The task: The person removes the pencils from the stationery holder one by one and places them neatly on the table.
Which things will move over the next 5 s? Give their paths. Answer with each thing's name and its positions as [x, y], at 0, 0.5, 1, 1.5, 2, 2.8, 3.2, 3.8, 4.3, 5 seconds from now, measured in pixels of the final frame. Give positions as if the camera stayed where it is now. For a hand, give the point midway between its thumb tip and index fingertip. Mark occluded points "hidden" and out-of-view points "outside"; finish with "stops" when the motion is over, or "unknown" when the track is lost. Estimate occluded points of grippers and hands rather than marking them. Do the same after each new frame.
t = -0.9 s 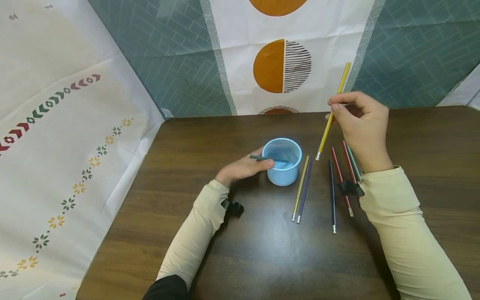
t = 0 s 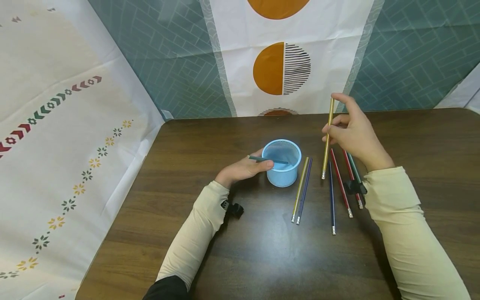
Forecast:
yellow pencil: [328, 138] [326, 159] [327, 177] [324, 182] [311, 194] [313, 193] stops
left hand: [272, 152] [271, 152] [272, 152] [273, 152] [274, 151] [274, 153] [274, 153] [273, 152] [263, 150] [243, 158]
right hand: [328, 110] [324, 127] [321, 136] [312, 143] [296, 153] [298, 158] [301, 163] [311, 153] [344, 138] [372, 150]

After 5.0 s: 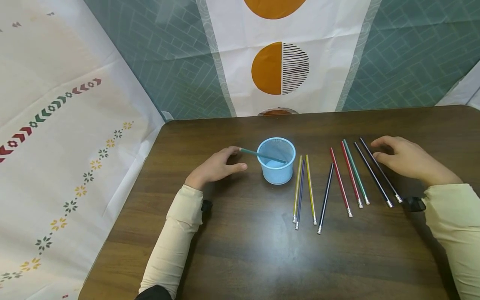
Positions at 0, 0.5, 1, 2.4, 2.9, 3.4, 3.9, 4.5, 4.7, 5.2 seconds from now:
green pencil: [263, 156] [263, 156] [263, 156] [274, 152] [296, 144] [298, 144] [288, 151] [286, 161] [279, 166] [279, 169]
left hand: [242, 158] [264, 156] [276, 162] stops
right hand: [371, 149] [339, 142] [286, 149] [270, 158] [289, 143] [291, 144] [283, 155] [278, 166] [277, 168] [281, 161]

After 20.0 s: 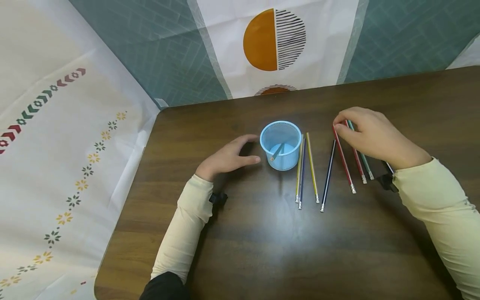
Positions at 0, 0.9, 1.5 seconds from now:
left hand: [256, 148] [266, 146] unknown
right hand: [333, 125] [304, 137] unknown

